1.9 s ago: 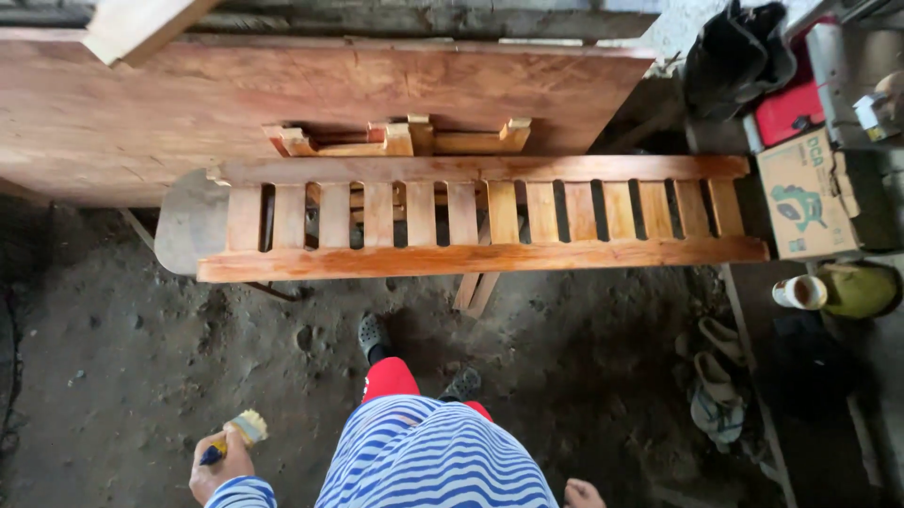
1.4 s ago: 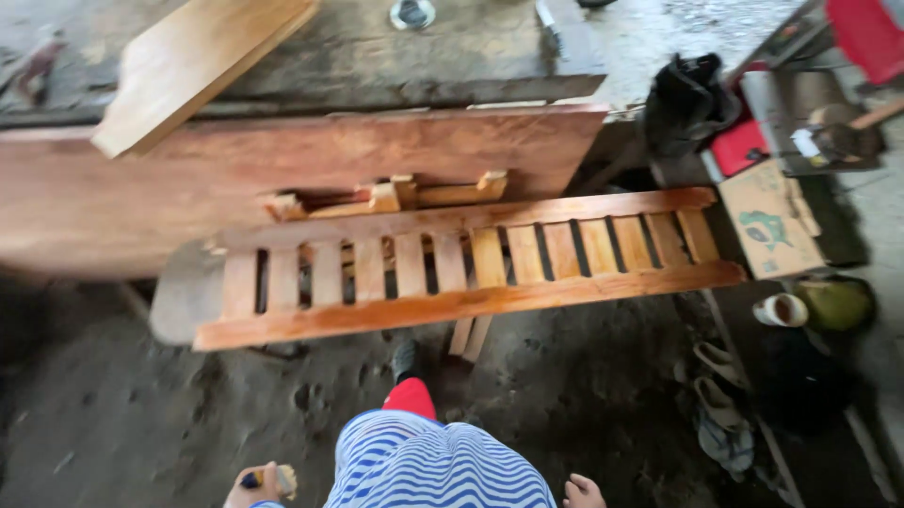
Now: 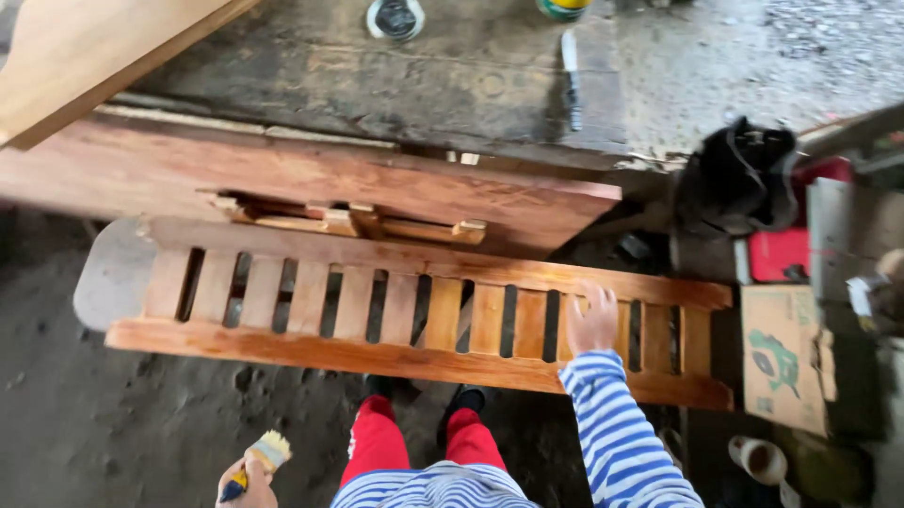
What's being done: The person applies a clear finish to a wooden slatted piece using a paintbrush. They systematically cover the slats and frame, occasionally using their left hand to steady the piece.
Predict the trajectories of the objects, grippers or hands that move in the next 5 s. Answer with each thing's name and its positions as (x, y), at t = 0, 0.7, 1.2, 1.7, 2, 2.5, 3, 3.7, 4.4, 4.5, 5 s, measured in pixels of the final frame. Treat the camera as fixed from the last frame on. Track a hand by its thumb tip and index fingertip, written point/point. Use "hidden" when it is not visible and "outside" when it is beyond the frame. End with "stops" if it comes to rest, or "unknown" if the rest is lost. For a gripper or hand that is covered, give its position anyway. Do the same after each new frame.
paintbrush with blue and yellow handle: (254, 466) (471, 266) (330, 258) (444, 267) (322, 246) (509, 274) (370, 269) (534, 282) (538, 317) (537, 335) (547, 306)
left hand: (246, 456)/(251, 464) (474, 269)/(475, 268) (339, 252)/(339, 255) (441, 264)/(444, 254) (326, 242)/(327, 239) (514, 283)/(514, 270) (370, 265)/(372, 263) (539, 287)/(538, 279) (542, 330)/(544, 331) (541, 348)/(544, 351) (553, 317)/(553, 323)
right hand: (576, 298)/(577, 284) (502, 429)/(504, 416) (489, 435)/(490, 425) (491, 439)/(492, 431) (486, 446)/(486, 439) (501, 445)/(500, 439) (505, 449)/(504, 443) (514, 473)/(515, 467) (511, 472)/(514, 465) (510, 479)/(512, 473) (504, 474)/(506, 469)

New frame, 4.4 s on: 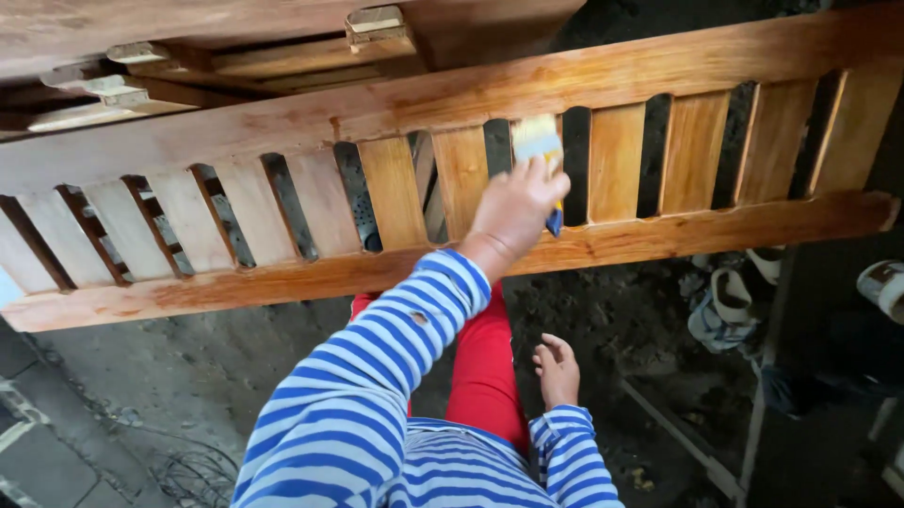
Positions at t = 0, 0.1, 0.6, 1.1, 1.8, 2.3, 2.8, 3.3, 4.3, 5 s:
paintbrush with blue and yellow handle: (542, 167) (545, 198) (555, 149) (563, 250) (550, 226) (542, 277) (305, 316) (302, 314) (329, 286) (370, 136)
left hand: (552, 189)/(556, 191) (554, 218)/(559, 224) (568, 171)/(570, 177) (563, 265)/(570, 254) (558, 237)/(560, 240) (554, 286)/(551, 275) (315, 316)/(315, 315) (313, 323)/(308, 318) (330, 305)/(335, 303) (375, 138)/(378, 131)
right hand: (538, 347)/(542, 336) (538, 353)/(541, 342) (530, 351)/(532, 341) (528, 355)/(531, 345) (527, 358)/(530, 347) (517, 352)/(521, 342) (513, 342)/(515, 331) (503, 338)/(507, 328) (485, 337)/(489, 326) (486, 345)/(486, 334)

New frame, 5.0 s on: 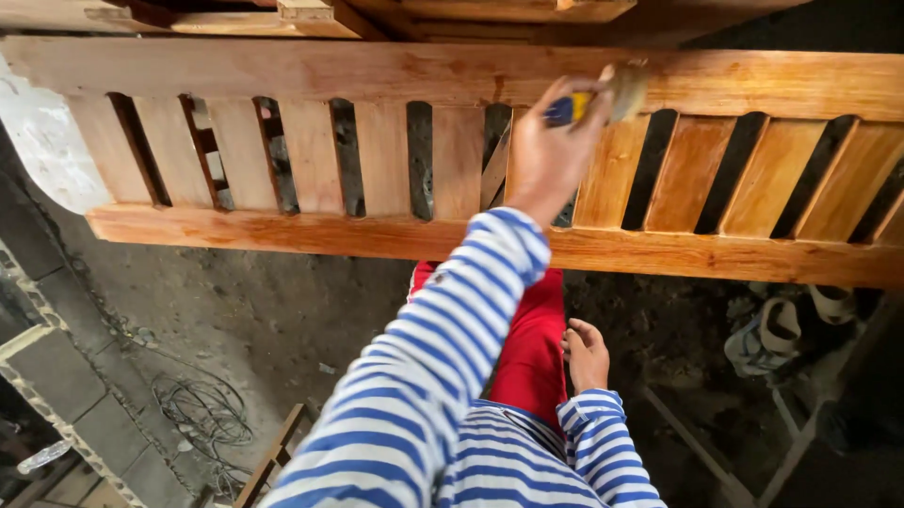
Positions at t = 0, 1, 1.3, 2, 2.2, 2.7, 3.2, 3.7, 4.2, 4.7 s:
paintbrush with blue and yellow handle: (593, 102) (632, 99) (375, 107) (718, 116) (513, 128) (802, 114) (601, 97) (553, 109) (345, 102) (420, 108)
left hand: (601, 105)/(602, 98) (639, 110)/(637, 91) (380, 103)/(375, 103) (728, 115)/(728, 112) (527, 120)/(522, 118) (807, 133)/(829, 89) (577, 84)/(589, 81) (563, 148)/(562, 133) (320, 95)/(339, 100) (432, 137)/(426, 100)
right hand: (571, 334)/(570, 322) (602, 339)/(601, 328) (598, 341)/(597, 330) (620, 347)/(619, 337) (612, 342)/(611, 332) (628, 354)/(626, 344) (619, 350)/(619, 340) (611, 335)/(613, 326) (578, 308)/(579, 298) (549, 303)/(550, 292)

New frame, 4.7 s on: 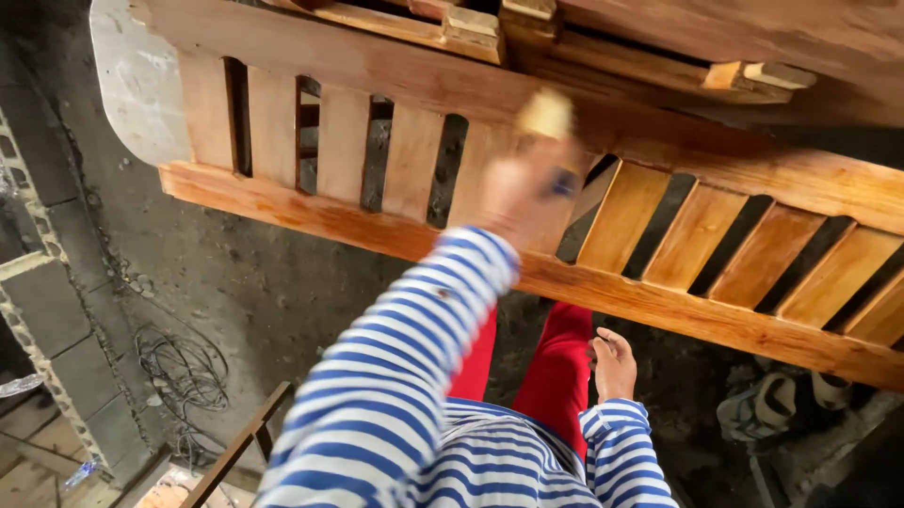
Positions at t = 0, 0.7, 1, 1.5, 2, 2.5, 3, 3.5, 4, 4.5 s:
paintbrush with blue and yellow handle: (551, 141) (281, 68) (521, 140) (224, 55) (496, 123) (222, 48) (615, 178) (296, 128) (442, 240) (334, 116)
left hand: (551, 169)/(564, 136) (302, 70)/(287, 72) (531, 182)/(530, 153) (232, 47)/(231, 56) (503, 149)/(504, 110) (251, 62)/(216, 36) (613, 193)/(623, 162) (306, 126)/(299, 130) (451, 248)/(452, 240) (347, 119)/(344, 115)
right hand: (599, 341)/(599, 330) (580, 334)/(586, 324) (573, 331)/(579, 320) (558, 317)/(560, 310) (558, 300)/(557, 290) (530, 276)/(525, 275) (572, 366)/(576, 353) (592, 415)/(593, 402) (590, 409)/(591, 394) (525, 375)/(529, 363)

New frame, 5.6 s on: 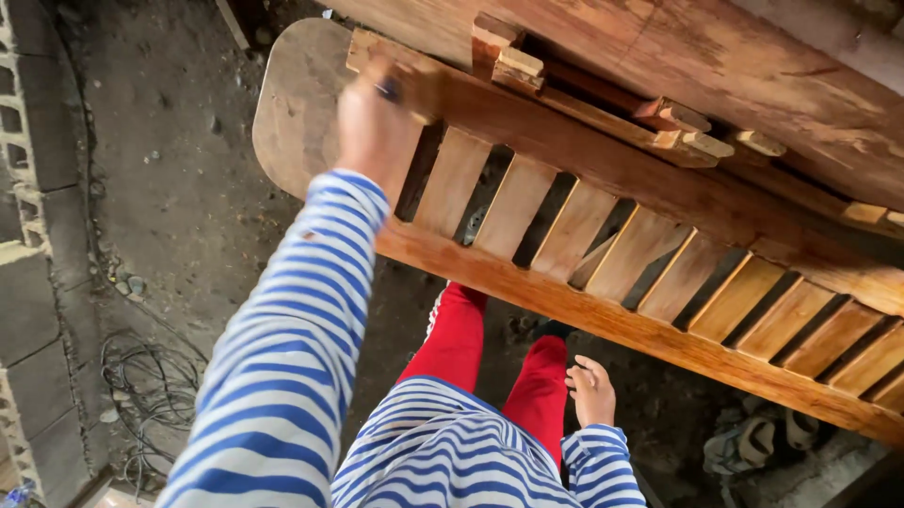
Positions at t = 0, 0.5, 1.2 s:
paintbrush with blue and yellow handle: (404, 90) (555, 160) (432, 91)
left hand: (393, 102)/(401, 71) (556, 188)/(556, 169) (422, 130)/(441, 77)

